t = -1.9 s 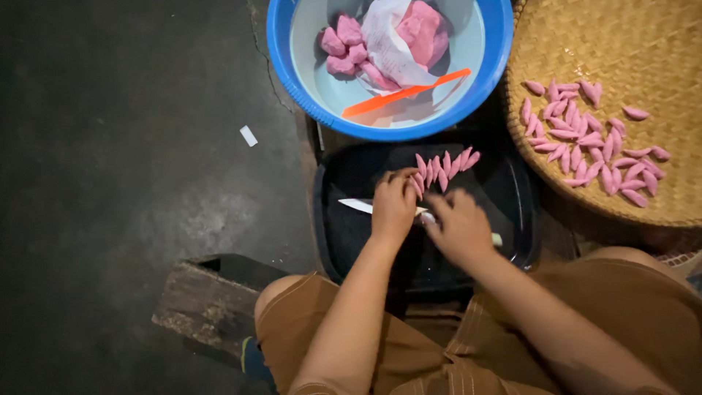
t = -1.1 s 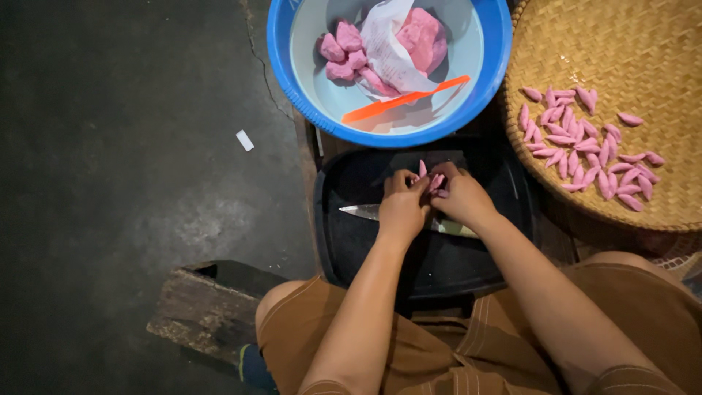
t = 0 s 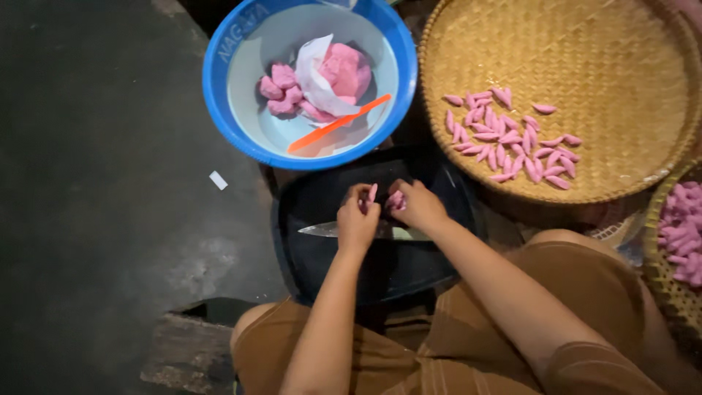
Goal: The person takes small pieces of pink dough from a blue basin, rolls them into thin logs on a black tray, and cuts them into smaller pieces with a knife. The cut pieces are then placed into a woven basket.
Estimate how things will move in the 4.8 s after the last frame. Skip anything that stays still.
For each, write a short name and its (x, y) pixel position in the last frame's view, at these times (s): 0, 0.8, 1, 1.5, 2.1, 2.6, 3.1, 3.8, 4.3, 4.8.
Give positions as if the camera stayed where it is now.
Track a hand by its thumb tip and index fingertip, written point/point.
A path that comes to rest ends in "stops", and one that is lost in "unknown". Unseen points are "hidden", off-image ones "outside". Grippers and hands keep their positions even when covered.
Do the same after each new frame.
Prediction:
handful of cut pink dough pieces: (385, 199) (584, 167) (588, 165) (580, 167) (584, 167) (582, 166) (589, 162) (576, 166) (578, 163) (583, 161)
left hand: (373, 201)/(369, 188) (570, 162)/(565, 159) (583, 168)/(573, 155) (559, 164)/(554, 164) (571, 159)/(565, 151) (568, 173)/(563, 156) (574, 164)/(571, 152) (552, 155)/(552, 140) (554, 158)/(554, 140) (565, 163)/(555, 136)
right hand: (394, 212)/(396, 192) (602, 171)/(592, 151) (599, 173)/(594, 153) (598, 170)/(601, 158) (591, 184)/(586, 174) (601, 170)/(600, 158) (616, 162)/(612, 146) (591, 164)/(597, 157) (608, 152)/(606, 150) (610, 142)/(605, 137)

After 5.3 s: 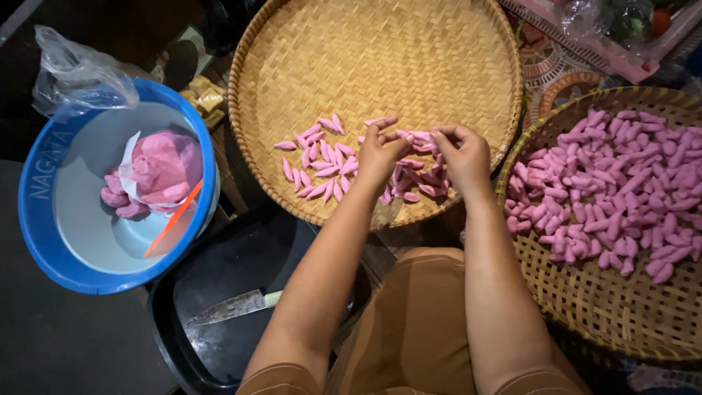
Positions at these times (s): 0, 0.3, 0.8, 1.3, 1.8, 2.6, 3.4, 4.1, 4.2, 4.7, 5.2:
handful of cut pink dough pieces: (419, 145) (417, 144) (420, 146) (420, 147) (425, 153) (412, 163) stops
pink dough log: hidden hidden hidden hidden hidden hidden (141, 245) (178, 232) (182, 230) (190, 231) (93, 231)
white paper sheet: (131, 178) (131, 178) (131, 178) (131, 178) (131, 178) (131, 178) (131, 178) (124, 219) (121, 220) (116, 227) (97, 241)
blue plastic basin: (116, 185) (116, 185) (116, 185) (116, 185) (116, 185) (116, 185) (58, 255) (3, 308) stops
left hand: (406, 138)/(395, 120) (412, 141)/(402, 118) (404, 142)/(398, 127) (415, 144)/(405, 115) (397, 129)/(390, 118) (356, 141)/(353, 123) (93, 260)/(78, 255) (164, 237)/(161, 227) (169, 235)/(168, 228) (181, 239)/(175, 232) (93, 237)/(104, 233)
right hand: (433, 133)/(430, 131) (429, 138)/(424, 135) (454, 120)/(447, 114) (426, 145)/(430, 131) (450, 129)/(450, 117) (450, 122)/(446, 113) (179, 256)/(193, 248) (191, 221)/(205, 208) (187, 220)/(202, 209) (187, 219)/(201, 210) (161, 210)/(176, 209)

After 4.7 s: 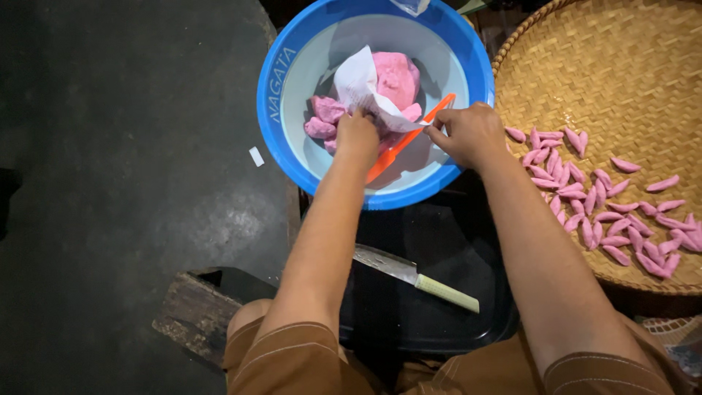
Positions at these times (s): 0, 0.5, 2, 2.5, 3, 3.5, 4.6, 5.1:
knife with pale green handle: (406, 273) (406, 273) (475, 244) (497, 252) stops
pink dough log: (384, 138) (344, 81) (396, 241) (415, 247) (414, 241) (418, 236) (452, 270) (454, 267)
white paper sheet: (370, 92) (381, 96) (399, 99) stops
left hand: (373, 139)/(371, 129) (339, 86)/(340, 88) (407, 247)/(406, 236) (403, 249)/(403, 243) (404, 256)/(400, 240) (407, 263)/(403, 238) (413, 265)/(412, 253) (412, 260)/(409, 254)
right hand: (428, 131)/(441, 132) (448, 111)/(455, 119) (497, 259)/(510, 239) (469, 251)/(484, 226) (409, 240)/(424, 202) (414, 239)/(432, 199) (413, 281)/(431, 237) (408, 275)/(427, 225)

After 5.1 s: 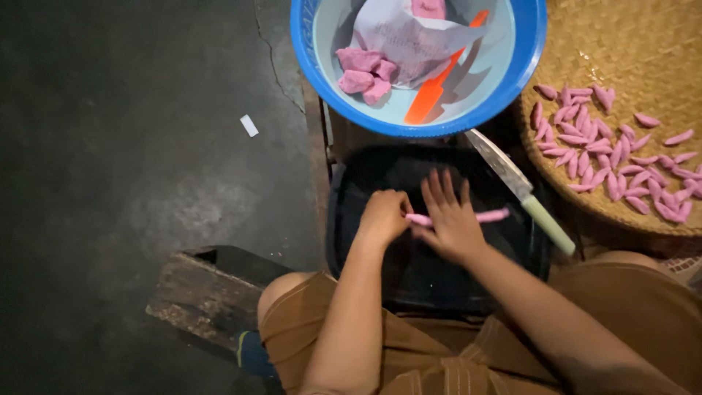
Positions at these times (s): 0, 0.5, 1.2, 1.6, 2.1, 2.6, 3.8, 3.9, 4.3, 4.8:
pink dough log: (452, 219) (456, 202) (458, 196) (459, 220) (456, 214) (454, 195) (458, 226) (454, 211) (459, 234) (446, 218)
left hand: (412, 218)/(408, 211) (415, 223)/(407, 211) (399, 222)/(393, 196) (386, 206)/(380, 190) (384, 204)/(379, 191) (387, 204)/(381, 192) (399, 210)/(401, 195) (396, 225)/(402, 204) (425, 243)/(414, 219) (406, 226)/(397, 212)
right hand: (412, 231)/(426, 180) (413, 193)/(435, 145) (406, 176)/(426, 134) (396, 254)/(401, 206) (403, 244)/(398, 207) (392, 210)/(387, 173) (423, 224)/(432, 181) (410, 203)/(425, 157) (420, 234)/(425, 193) (490, 221)/(486, 211)

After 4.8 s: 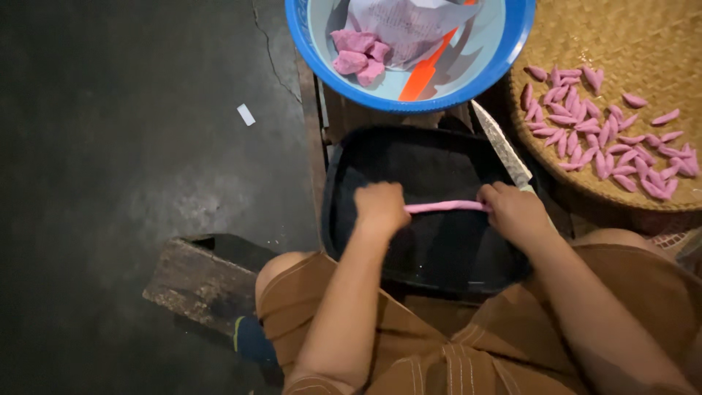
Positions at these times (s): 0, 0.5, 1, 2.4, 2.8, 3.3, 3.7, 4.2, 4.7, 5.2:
knife with pale green handle: (520, 176) (520, 176) (520, 176) (511, 176) (471, 195) (474, 190) (464, 192) (453, 191) (468, 184) (452, 185)
pink dough log: (443, 206) (425, 177) (417, 191) (436, 179) (419, 213) (426, 215) (428, 219) (430, 219) (427, 219) (428, 212)
left hand: (402, 214)/(394, 201) (415, 202)/(400, 150) (410, 237)/(408, 162) (436, 181)/(433, 159) (421, 229)/(406, 206) (431, 195)/(420, 183) (433, 194)/(418, 180) (435, 197)/(423, 184) (431, 186)/(423, 177) (421, 186)/(404, 177)
right hand: (487, 210)/(482, 200) (431, 163)/(440, 136) (458, 204)/(460, 173) (490, 184)/(501, 175) (457, 208)/(469, 192) (456, 209)/(465, 193) (451, 217)/(458, 205) (447, 217)/(454, 211) (455, 211)/(464, 208) (442, 216)/(453, 214)

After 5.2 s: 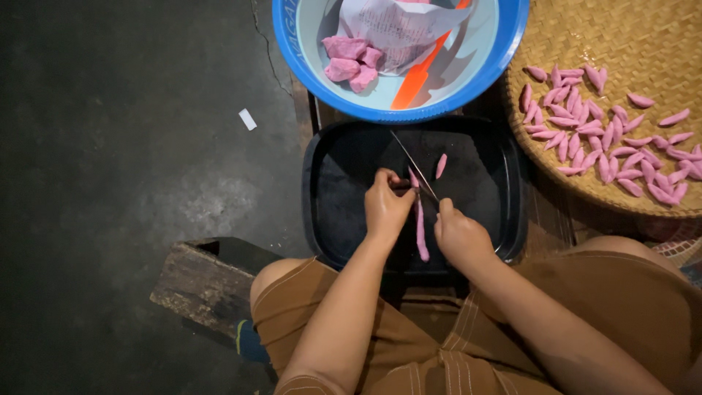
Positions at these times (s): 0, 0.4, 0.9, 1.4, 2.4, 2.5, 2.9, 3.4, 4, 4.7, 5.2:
pink dough log: (420, 215) (420, 217) (416, 218) (415, 201) (420, 215) (418, 212) (413, 195) (416, 202) (414, 206) (413, 185) (415, 191)
right hand: (436, 218)/(447, 216) (438, 220)/(446, 216) (435, 210)/(443, 206) (436, 211)/(446, 209) (440, 219)/(446, 215) (445, 211)/(453, 209) (440, 212)/(450, 209) (434, 220)/(442, 216) (440, 211)/(449, 209) (438, 212)/(444, 207) (432, 209)/(439, 202)

